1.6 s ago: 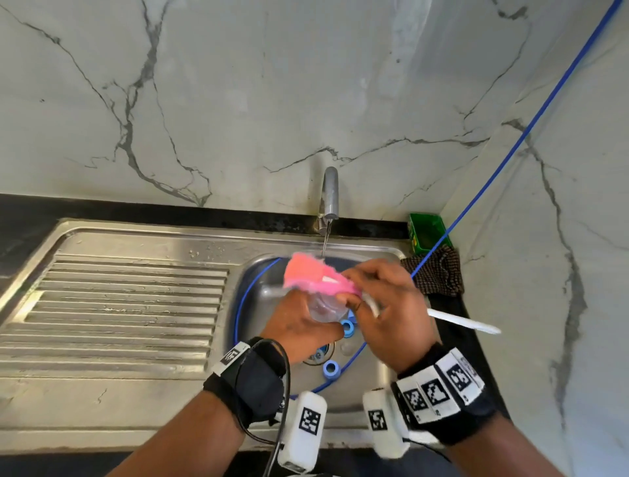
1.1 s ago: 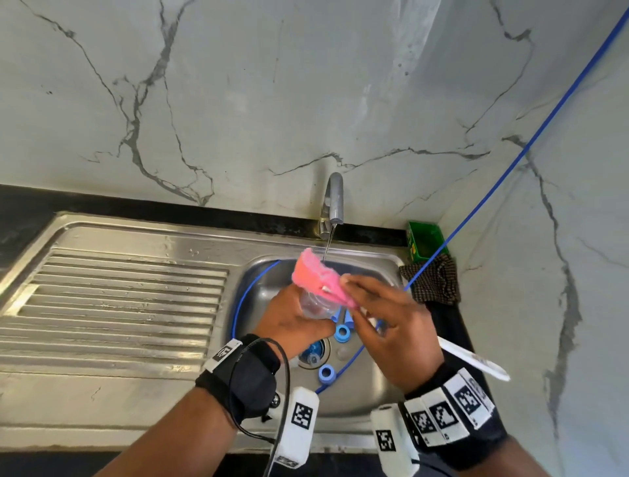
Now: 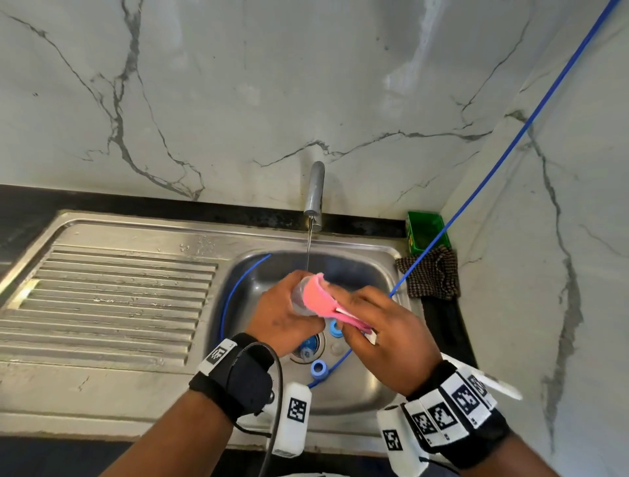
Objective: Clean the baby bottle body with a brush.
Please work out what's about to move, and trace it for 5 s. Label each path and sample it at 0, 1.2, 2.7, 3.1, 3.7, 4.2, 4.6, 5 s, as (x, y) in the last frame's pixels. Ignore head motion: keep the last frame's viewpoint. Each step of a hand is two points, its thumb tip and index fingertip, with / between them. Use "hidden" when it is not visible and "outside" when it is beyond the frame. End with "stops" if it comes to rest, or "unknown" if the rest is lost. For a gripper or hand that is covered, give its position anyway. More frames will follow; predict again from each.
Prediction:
pink sponge brush with white handle: (342, 315) (326, 315) (345, 252) (346, 240) (382, 274) (374, 270) stops
clear plastic baby bottle: (302, 298) (284, 301) (314, 256) (316, 256) (303, 247) (303, 256) stops
left hand: (323, 325)/(322, 286) (301, 333)/(302, 297) (334, 267)/(326, 244) (328, 269)/(320, 245) (305, 230)/(302, 237) (295, 246)/(302, 252) (317, 263)/(310, 251) (314, 266)/(302, 243)
right hand: (342, 324)/(326, 281) (306, 312)/(299, 295) (340, 253)/(336, 234) (336, 242)/(329, 225) (373, 279)/(373, 258) (365, 273)/(365, 253) stops

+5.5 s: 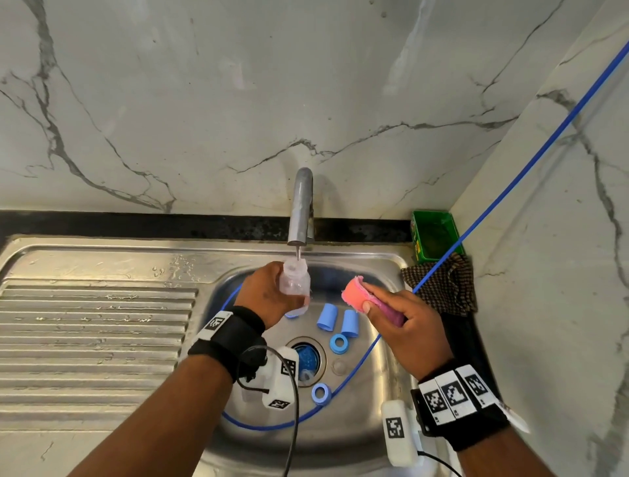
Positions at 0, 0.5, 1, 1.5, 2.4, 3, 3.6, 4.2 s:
pink sponge brush with white handle: (377, 304) (376, 304) (376, 305) (376, 303) (374, 308) (378, 310) (380, 335) (350, 358)
clear plastic baby bottle: (295, 282) (296, 278) (297, 277) (294, 272) (296, 275) (285, 279) (261, 290) (250, 336)
left hand: (308, 291)/(291, 265) (310, 291)/(292, 262) (308, 293)/(293, 263) (308, 287)/(290, 254) (307, 289)/(292, 255) (297, 287)/(280, 243) (279, 300)/(266, 257) (265, 332)/(259, 285)
right hand: (369, 308)/(368, 284) (366, 309)/(366, 284) (366, 309)/(365, 284) (366, 306)/(365, 282) (365, 309)/(363, 284) (368, 312)/(366, 286) (367, 338)/(366, 311) (338, 360)/(337, 332)

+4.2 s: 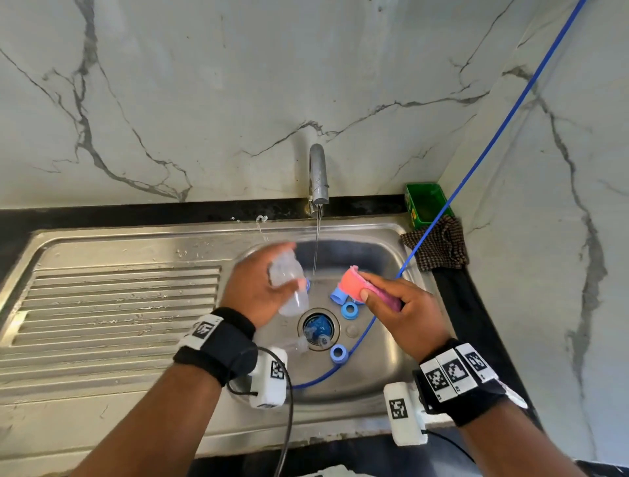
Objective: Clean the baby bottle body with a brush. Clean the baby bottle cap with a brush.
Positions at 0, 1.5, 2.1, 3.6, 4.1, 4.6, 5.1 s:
pink sponge brush with white handle: (374, 291) (378, 288) (382, 289) (205, 324) (272, 300) (382, 281) (369, 269)
clear plastic baby bottle: (289, 281) (287, 243) (293, 269) (1, 432) stops
clear plastic baby bottle: (293, 345) (293, 345) (293, 345) (293, 345) (293, 345) (297, 328) (300, 310)
left hand: (302, 277)/(292, 239) (276, 236)/(301, 254) (281, 245)/(305, 264) outside/(0, 390) (123, 354)/(109, 318) (303, 315)/(302, 294) (294, 350)/(297, 331)
right hand: (365, 294)/(362, 271) (369, 291)/(367, 269) (373, 293)/(369, 271) (195, 336)/(191, 312) (263, 308)/(254, 288) (373, 286)/(368, 266) (363, 272)/(360, 254)

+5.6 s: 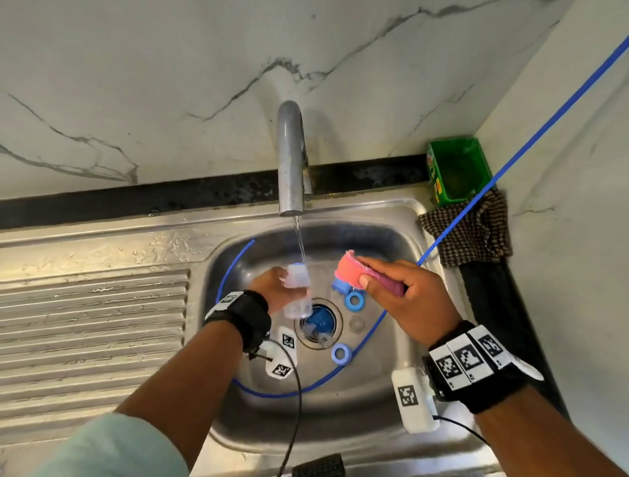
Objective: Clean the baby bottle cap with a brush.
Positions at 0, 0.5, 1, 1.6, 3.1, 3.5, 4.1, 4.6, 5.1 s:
pink sponge brush with white handle: (374, 276) (402, 295) (346, 352) (277, 399) (314, 390) (282, 388) (282, 415) (348, 394) (332, 402)
clear plastic baby bottle: (297, 291) (297, 259) (287, 316) (276, 358) (272, 355) (249, 381) (263, 384) (297, 372) (294, 372)
left hand: (311, 291)/(292, 282) (293, 256)/(305, 262) (272, 300)/(312, 292) (248, 325)/(304, 336) (244, 339)/(287, 324) (238, 343)/(282, 335) (238, 349)/(290, 340) (277, 341)/(323, 341) (260, 333)/(317, 340)
right hand: (365, 280)/(362, 257) (389, 305)/(387, 271) (333, 364)/(320, 308) (276, 408)/(243, 360) (302, 395)/(276, 336) (269, 390)/(251, 337) (273, 421)/(249, 367) (335, 386)/(315, 346) (322, 406)/(295, 358)

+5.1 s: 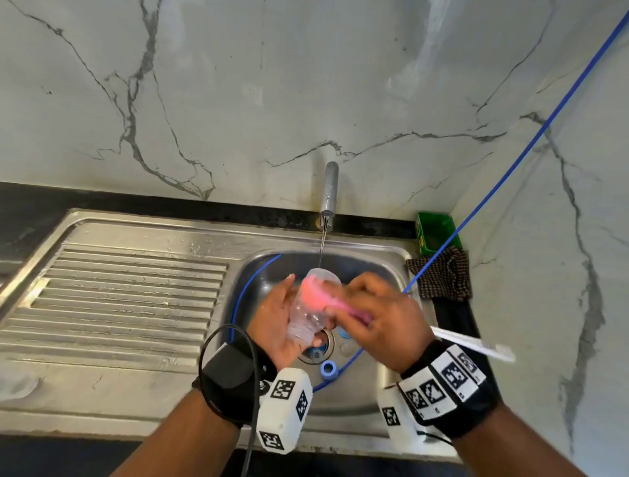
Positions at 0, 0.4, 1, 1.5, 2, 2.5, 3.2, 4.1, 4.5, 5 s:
pink sponge brush with white handle: (339, 304) (316, 302) (361, 271) (356, 307) (361, 295) (337, 296) (275, 304) (314, 296) (306, 286) (328, 269)
clear plastic baby bottle: (310, 312) (288, 310) (279, 307) (319, 302) (320, 295) (304, 305) hidden (306, 315) (302, 311) (306, 298)
left hand: (296, 275)/(330, 289) (281, 271)/(313, 281) (303, 317)/(302, 278) (334, 327)/(337, 290) (346, 318)/(344, 281) (318, 330)/(321, 292) (301, 316)/(301, 297) (329, 316)/(329, 303) (321, 314)/(321, 295) (320, 324)/(323, 287)
right hand: (332, 308)/(323, 272) (309, 307)/(302, 271) (355, 271)/(354, 245) (346, 306)/(332, 293) (339, 303)/(334, 276) (321, 295)/(316, 288) (263, 303)/(255, 285) (307, 296)/(313, 290) (300, 287)/(307, 283) (324, 269)/(328, 272)

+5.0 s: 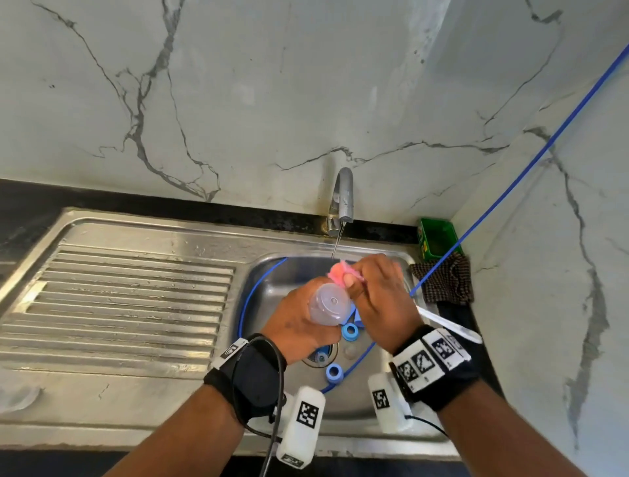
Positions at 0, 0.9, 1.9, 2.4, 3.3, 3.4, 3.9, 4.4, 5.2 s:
pink sponge brush with white handle: (351, 275) (359, 279) (357, 287) (372, 294) (373, 294) (369, 293) (369, 292) (368, 289) (373, 294)
clear plastic baby bottle: (329, 305) (325, 280) (314, 291) (329, 298) (330, 296) (327, 300) (325, 302) (327, 303) (333, 306)
left hand: (343, 330)/(346, 294) (320, 260)/(336, 271) (313, 287)/(303, 264) (331, 306)/(318, 274) (329, 306)/(322, 276) (318, 295)/(318, 284) (319, 294)/(318, 284) (318, 284)/(320, 289) (324, 284)/(322, 292)
right hand: (349, 276)/(349, 279) (341, 286)/(352, 273) (339, 289)/(346, 288) (353, 292)/(366, 298) (357, 293)/(369, 303) (351, 292)/(364, 299) (350, 291)/(367, 300) (353, 285)/(367, 293) (353, 298)/(371, 299)

